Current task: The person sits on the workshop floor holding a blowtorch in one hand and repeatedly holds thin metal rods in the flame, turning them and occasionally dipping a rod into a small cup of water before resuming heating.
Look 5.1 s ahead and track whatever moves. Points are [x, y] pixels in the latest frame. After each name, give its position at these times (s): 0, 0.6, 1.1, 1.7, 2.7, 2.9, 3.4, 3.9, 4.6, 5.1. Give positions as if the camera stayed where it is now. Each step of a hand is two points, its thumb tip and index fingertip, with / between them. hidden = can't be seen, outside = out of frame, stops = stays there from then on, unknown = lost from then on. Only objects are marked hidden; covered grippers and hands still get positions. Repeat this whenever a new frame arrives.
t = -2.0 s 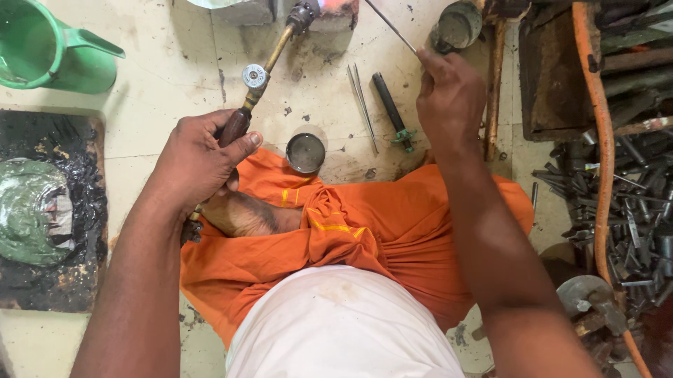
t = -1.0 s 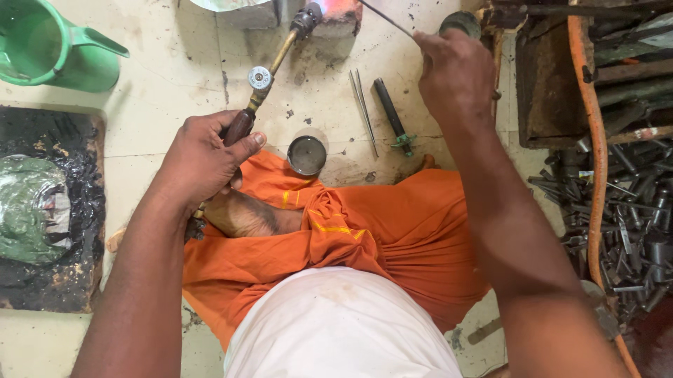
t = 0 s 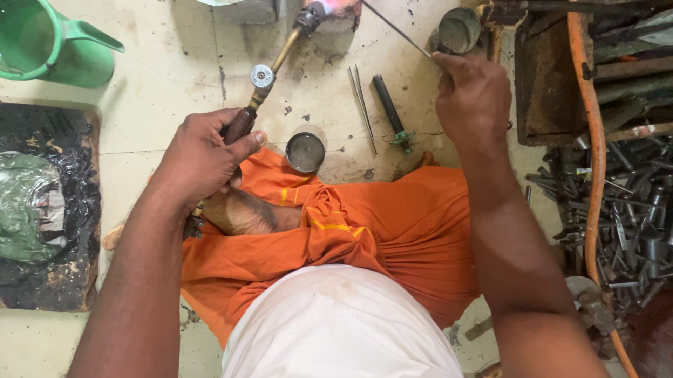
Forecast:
brass blowtorch with wooden handle: [259, 94] [252, 91] [242, 96] [242, 99] [248, 105] [250, 107] [252, 107] [250, 94] [239, 79] [236, 78]
long thin metal rod with looped end: [431, 58] [424, 58] [418, 60] [419, 64] [345, 108] [345, 107] [343, 96] stops
steel tweezers: [362, 108] [362, 108] [362, 108] [362, 108] [362, 108] [362, 108] [362, 108] [365, 105] [357, 10] [358, 9]
left hand: [263, 137]/[252, 147] [258, 134]/[253, 135] [248, 139]/[238, 150] [247, 143]/[239, 149] [255, 148]/[245, 156] [253, 150]/[244, 157] [255, 149]/[247, 157] [256, 137]/[246, 144] [246, 122]/[239, 127] [243, 121]/[234, 131]
right hand: [447, 73]/[436, 52] [440, 72]/[430, 53] [432, 73]/[424, 56] [433, 78]/[424, 60] [342, 177]/[345, 153] [344, 175]/[346, 157] [357, 162]/[356, 148] [372, 121]/[373, 117] [365, 17]/[368, 19] [360, 11]/[364, 12]

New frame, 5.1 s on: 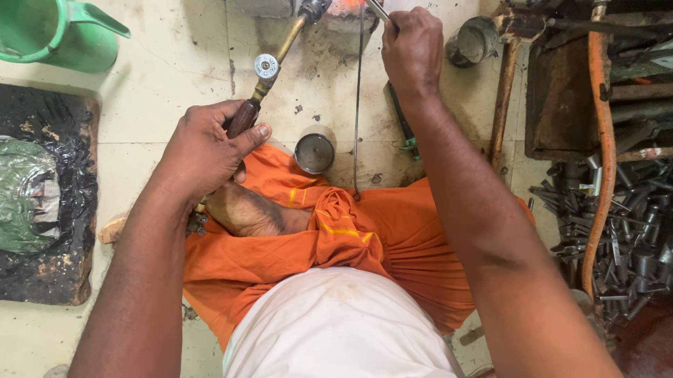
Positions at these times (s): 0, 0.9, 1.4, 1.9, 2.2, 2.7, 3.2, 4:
steel tweezers: [384, 16] [383, 17] [390, 16] [391, 17] [391, 16] [387, 28] [385, 22] [386, 93]
left hand: [267, 130]/[256, 139] [269, 131]/[263, 133] [269, 129]/[261, 135] [271, 131]/[265, 132] [270, 129]/[260, 136] [273, 132]/[264, 135] [269, 129]/[262, 132] [268, 136]/[249, 151]
right hand: [387, 19]/[391, 20] [386, 21]/[390, 21] [393, 19]/[396, 21] [396, 21]/[400, 32] [397, 26]/[402, 35] [394, 35]/[399, 32] [392, 28]/[396, 23] [402, 103]/[400, 98]

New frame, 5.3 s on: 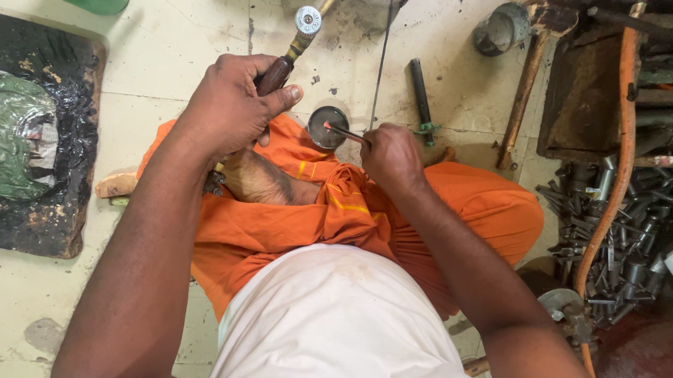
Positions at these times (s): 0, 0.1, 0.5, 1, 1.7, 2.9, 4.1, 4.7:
steel tweezers: [357, 138] [358, 139] [351, 140] [347, 138] [354, 140] [339, 149] [345, 147] [328, 145]
small metal workpiece: [327, 125] [328, 125] [327, 124] [320, 121] hidden [308, 137] [313, 140] [293, 140]
right hand: [365, 143]/[368, 145] [368, 147]/[366, 150] [362, 152]/[363, 152] [357, 151]/[356, 148] [364, 144]/[361, 138] [354, 151]/[350, 152] [364, 147]/[355, 148] [346, 147]/[345, 146]

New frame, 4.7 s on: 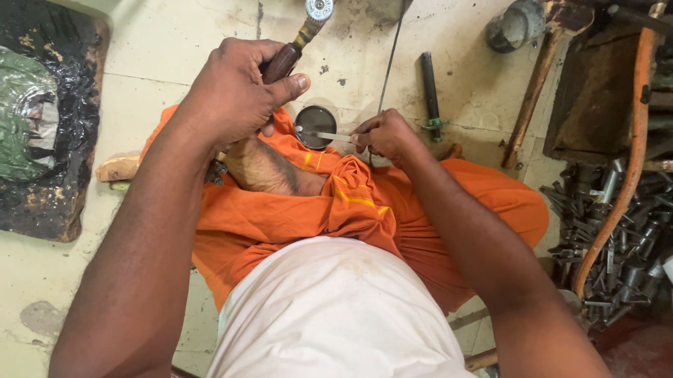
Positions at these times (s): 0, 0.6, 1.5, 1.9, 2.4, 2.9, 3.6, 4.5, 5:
brass blowtorch with wooden handle: [309, 30] [306, 20] [316, 21] [331, 26] [337, 43] [358, 57] [362, 54] [359, 49] [354, 41]
long thin metal rod with looped end: [387, 76] [387, 76] [387, 76] [387, 76] [387, 76] [387, 76] [385, 82] outside outside
steel tweezers: [334, 136] [390, 70] outside [464, 23] [453, 71] stops
small metal workpiece: [299, 129] [356, 30] hidden hidden hidden hidden hidden hidden hidden
left hand: [305, 83]/[283, 89] [302, 73]/[283, 81] [313, 73]/[297, 80] [324, 76]/[305, 86] [330, 91]/[310, 103] [352, 108]/[324, 117] [354, 107]/[332, 118] [349, 102]/[330, 111] [346, 99]/[325, 106]
right hand: [352, 139]/[351, 137] [413, 88]/[408, 86] outside [475, 49]/[475, 44] [457, 94]/[459, 84] [351, 60]/[388, 2] [376, 117]/[394, 102] [364, 57]/[400, 9] [353, 33]/outside

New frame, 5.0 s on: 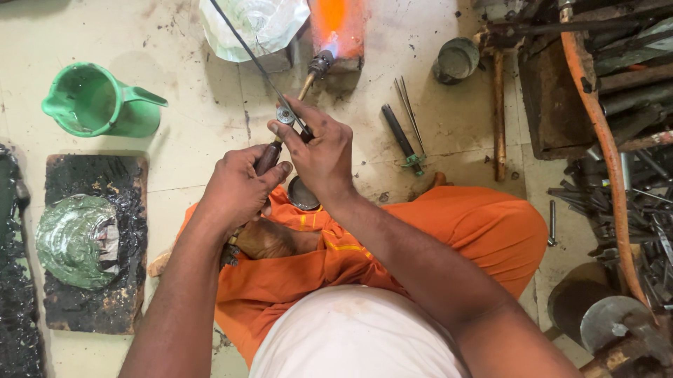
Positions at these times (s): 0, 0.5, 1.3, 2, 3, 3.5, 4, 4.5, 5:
long thin metal rod with looped end: [267, 81] [424, 88] [431, 85] [428, 93] [421, 93] [425, 93] [422, 89] [437, 91] [425, 93]
right hand: [272, 123]/[286, 95] [439, 95]/[432, 85] [445, 93]/[437, 84] [447, 104]/[435, 93] [436, 102]/[433, 93] [444, 106]/[433, 93] [439, 99]/[431, 88] [457, 107]/[446, 91] [439, 102]/[429, 93]

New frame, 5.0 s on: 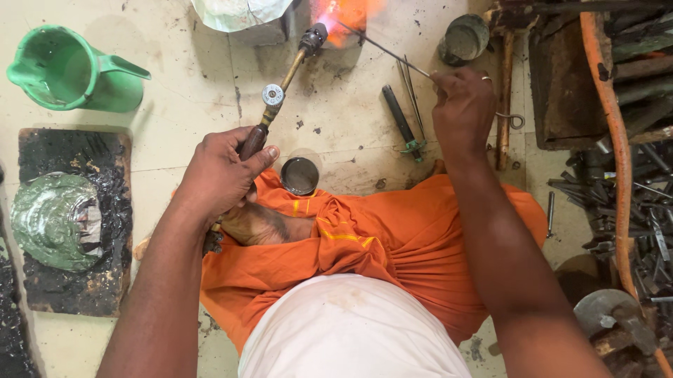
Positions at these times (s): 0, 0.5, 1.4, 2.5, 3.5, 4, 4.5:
long thin metal rod with looped end: [429, 76] [422, 84] [413, 91] [354, 123] [350, 126] [393, 107] [405, 95]
right hand: [444, 86]/[433, 75] [432, 92]/[425, 84] [426, 104]/[412, 89] [355, 136]/[350, 128] [352, 138]/[343, 136] [396, 119]/[389, 106] [416, 115]/[408, 88]

